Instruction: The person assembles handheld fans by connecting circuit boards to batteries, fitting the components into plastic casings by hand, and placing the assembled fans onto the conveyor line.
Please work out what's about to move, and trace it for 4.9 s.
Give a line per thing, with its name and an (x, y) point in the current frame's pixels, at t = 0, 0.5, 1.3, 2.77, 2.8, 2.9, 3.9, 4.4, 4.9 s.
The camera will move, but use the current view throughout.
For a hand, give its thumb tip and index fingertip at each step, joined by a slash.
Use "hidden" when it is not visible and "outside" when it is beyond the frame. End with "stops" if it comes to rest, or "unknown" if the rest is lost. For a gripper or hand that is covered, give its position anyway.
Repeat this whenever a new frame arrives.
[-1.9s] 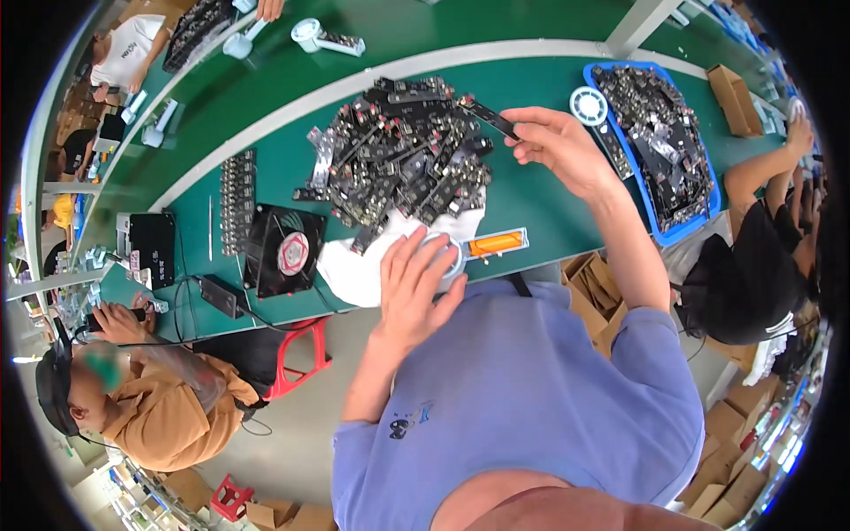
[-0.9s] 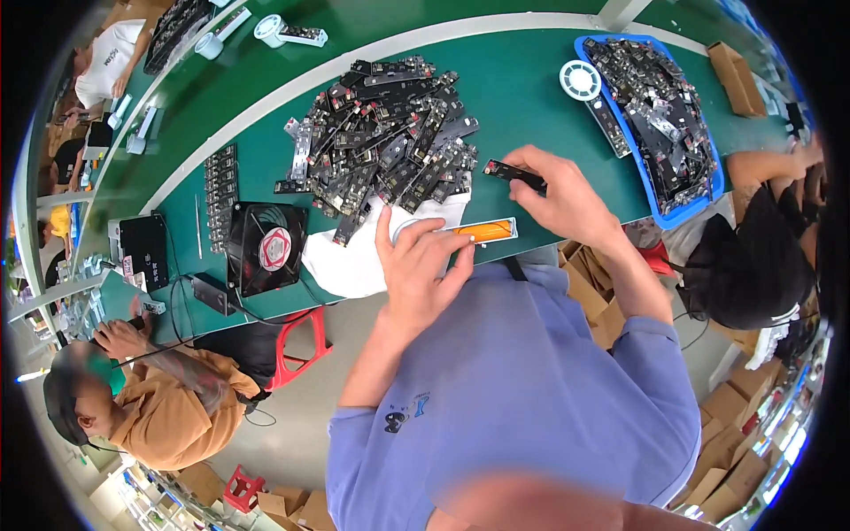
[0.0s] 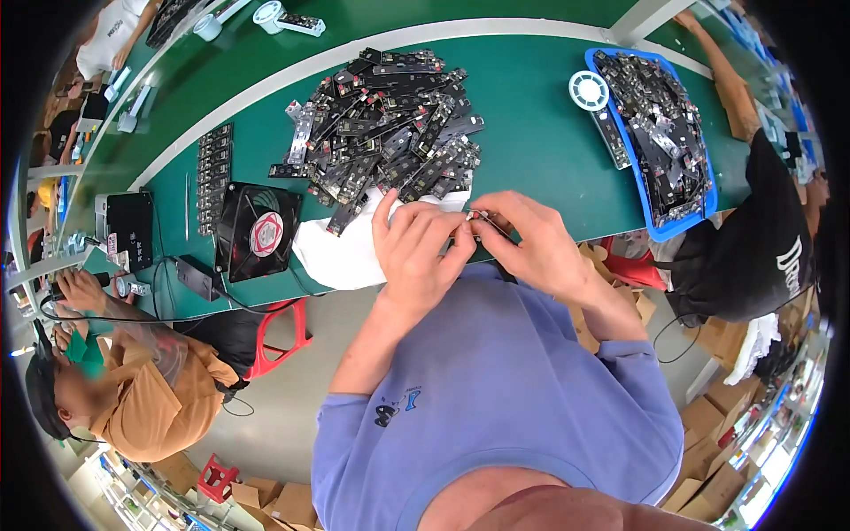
black circuit board: (495, 224) (494, 227) (490, 226) (479, 223) (479, 223) (476, 221) (494, 210) (494, 214) (487, 221)
right hand: (480, 228)/(477, 205) (481, 231)/(473, 207) (479, 225)/(473, 202) (471, 229)/(468, 210) (470, 229)/(467, 209) (470, 228)/(468, 207) (476, 208)/(471, 194) (483, 219)/(473, 200) (473, 230)/(467, 211)

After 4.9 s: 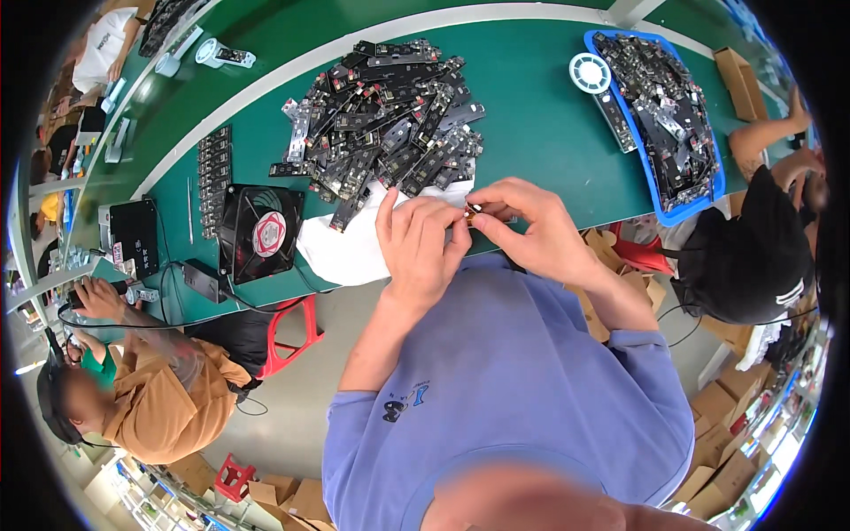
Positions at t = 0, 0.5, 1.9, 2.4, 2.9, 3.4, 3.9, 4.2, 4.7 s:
light blue handheld fan casing with orange battery: (467, 222) (469, 217) hidden (462, 219) (462, 220) (462, 218) (458, 214) (448, 216) (449, 212)
left hand: (456, 217)/(456, 214) (456, 214)/(458, 209) (462, 212)/(460, 206) (455, 215)/(461, 194) (456, 219)/(462, 201) (453, 213)/(458, 197) (445, 221)/(447, 211) (445, 230)/(443, 209) (443, 236)/(446, 209)
right hand: (478, 220)/(471, 201) (483, 220)/(476, 196) (478, 211)/(477, 195) (478, 216)/(475, 204) (477, 218)/(475, 205) (474, 210)/(471, 201) (480, 226)/(476, 197) (482, 239)/(475, 211) (489, 231)/(479, 206)

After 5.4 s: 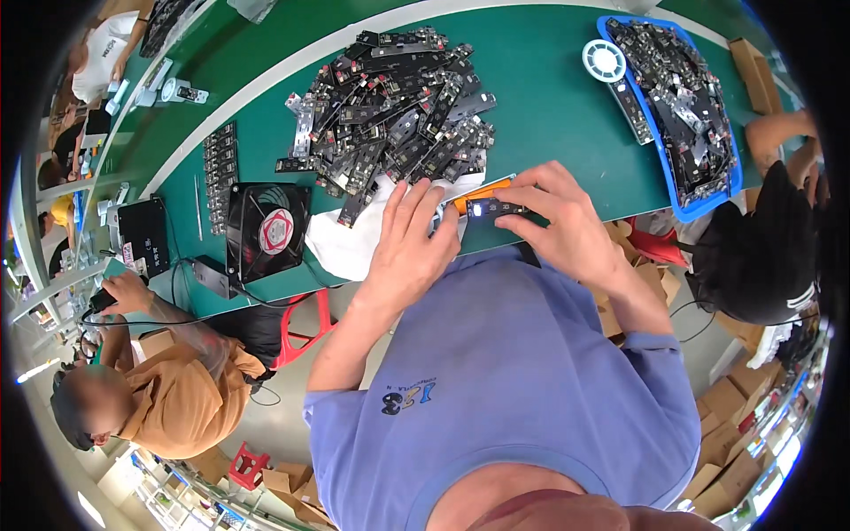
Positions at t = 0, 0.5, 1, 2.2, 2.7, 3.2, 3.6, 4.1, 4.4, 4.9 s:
black circuit board: (499, 208) (488, 209) (472, 197) outside outside outside stops
light blue handheld fan casing with orange battery: (458, 204) (456, 211) (450, 202) outside outside outside stops
left hand: (443, 229)/(452, 210) (451, 226)/(445, 197) (450, 219)/(449, 194) (460, 244)/(463, 233) (458, 243)/(457, 227) (458, 247)/(461, 237) (589, 397)/(618, 386) (577, 371)/(584, 376) (532, 225)/(538, 221) (536, 203)/(537, 201)
right hand: (506, 223)/(501, 194) (497, 225)/(489, 195) (483, 212)/(470, 186) outside outside outside (489, 70)/(489, 62) (477, 73)/(475, 70) stops

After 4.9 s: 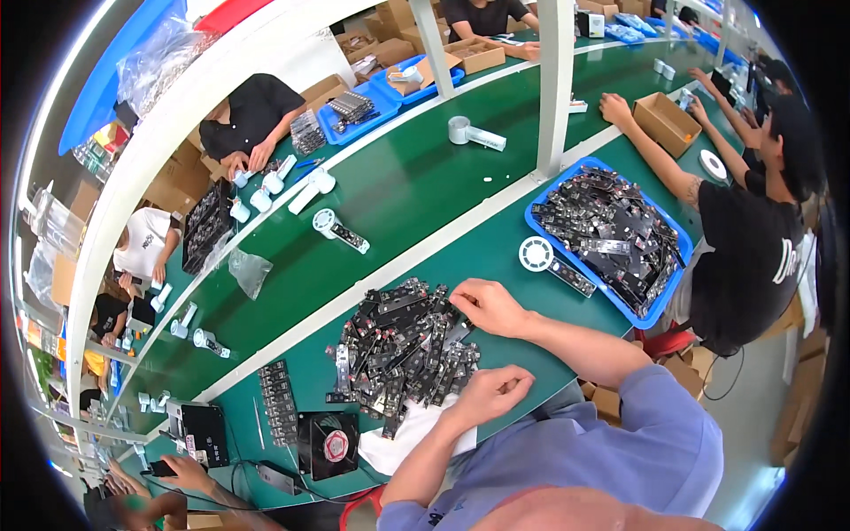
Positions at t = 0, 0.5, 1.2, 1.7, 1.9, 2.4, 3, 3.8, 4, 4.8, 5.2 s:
left hand: (528, 381)/(529, 378) (525, 386)/(532, 378) (527, 383)/(532, 374) (527, 382)/(533, 375) (527, 383)/(531, 376) (519, 385)/(525, 377) (503, 376)/(506, 372) (504, 370)/(507, 365) (511, 370)/(513, 366) (497, 412)/(501, 398) outside
right hand: (454, 301)/(456, 299) (454, 302)/(455, 299) (455, 304)/(456, 301) (454, 303)/(455, 298) (454, 305)/(454, 300) (445, 305)/(446, 305) (437, 302)/(435, 303) (441, 299)/(439, 300) (447, 300)/(444, 301) (459, 297)/(459, 294) (456, 297)/(456, 292)

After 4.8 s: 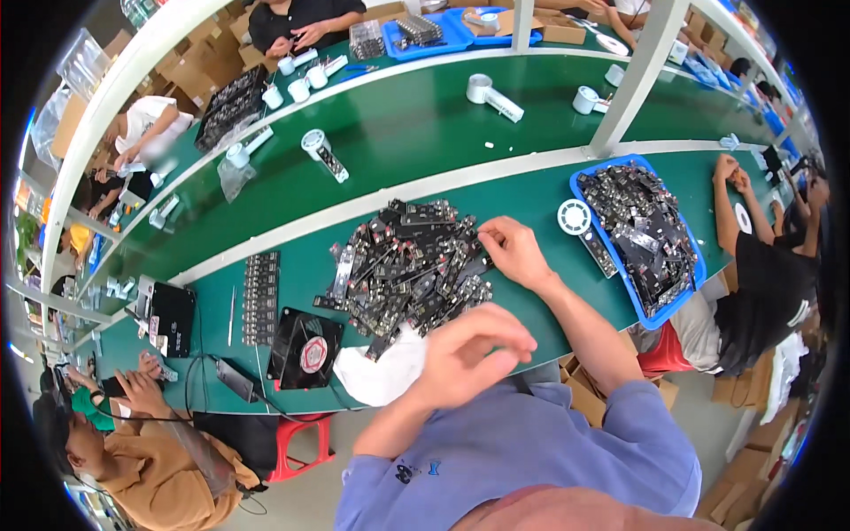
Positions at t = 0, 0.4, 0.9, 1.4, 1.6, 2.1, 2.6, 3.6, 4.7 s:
light blue handheld fan casing with orange battery: (493, 97) (493, 97) (493, 97) (478, 99) (480, 101) (460, 359) (454, 367) (450, 362) (457, 360)
black circuit board: (329, 303) (329, 303) (329, 303) (329, 303) (329, 303) (329, 303) (332, 302) (520, 314) (488, 350)
left hand: (513, 356)/(524, 340) outside outside (266, 439)/(248, 399) (375, 378)/(365, 356) (454, 381)/(451, 355) (452, 378)/(442, 347) (395, 363)/(399, 348) (458, 357)/(457, 353)
right hand: (483, 236)/(483, 233) (480, 235)/(481, 230) (480, 233)/(481, 231) (490, 119)/(500, 108) (492, 117)/(503, 109) (490, 329)/(477, 348) (342, 309)/(343, 299) (539, 317)/(542, 301) (478, 354)/(471, 339)

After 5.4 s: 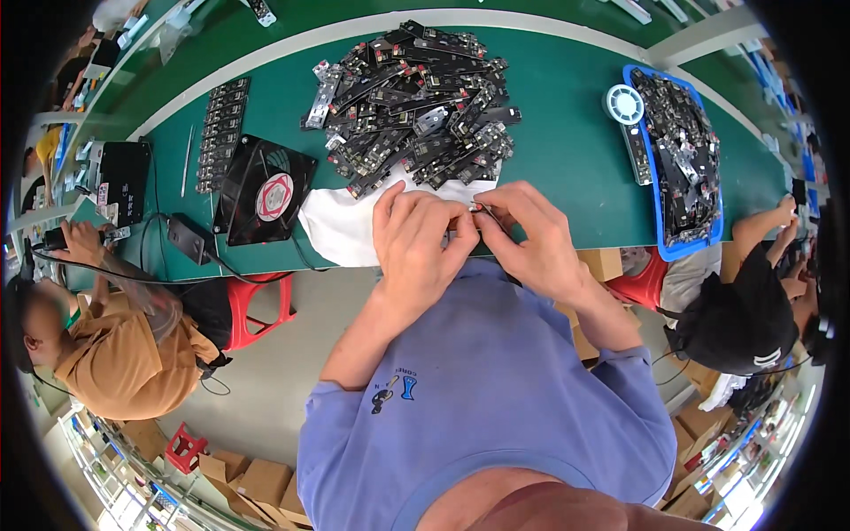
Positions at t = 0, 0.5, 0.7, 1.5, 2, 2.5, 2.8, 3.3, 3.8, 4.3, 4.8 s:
left hand: (462, 215)/(461, 213) (462, 216)/(461, 213) (461, 216)/(462, 212) (454, 234)/(457, 223) (454, 228)/(456, 219) (457, 221)/(455, 216) (460, 220)/(458, 216) (461, 223)/(462, 212) (463, 221)/(462, 216) (465, 222)/(465, 215) (453, 218)/(453, 211)

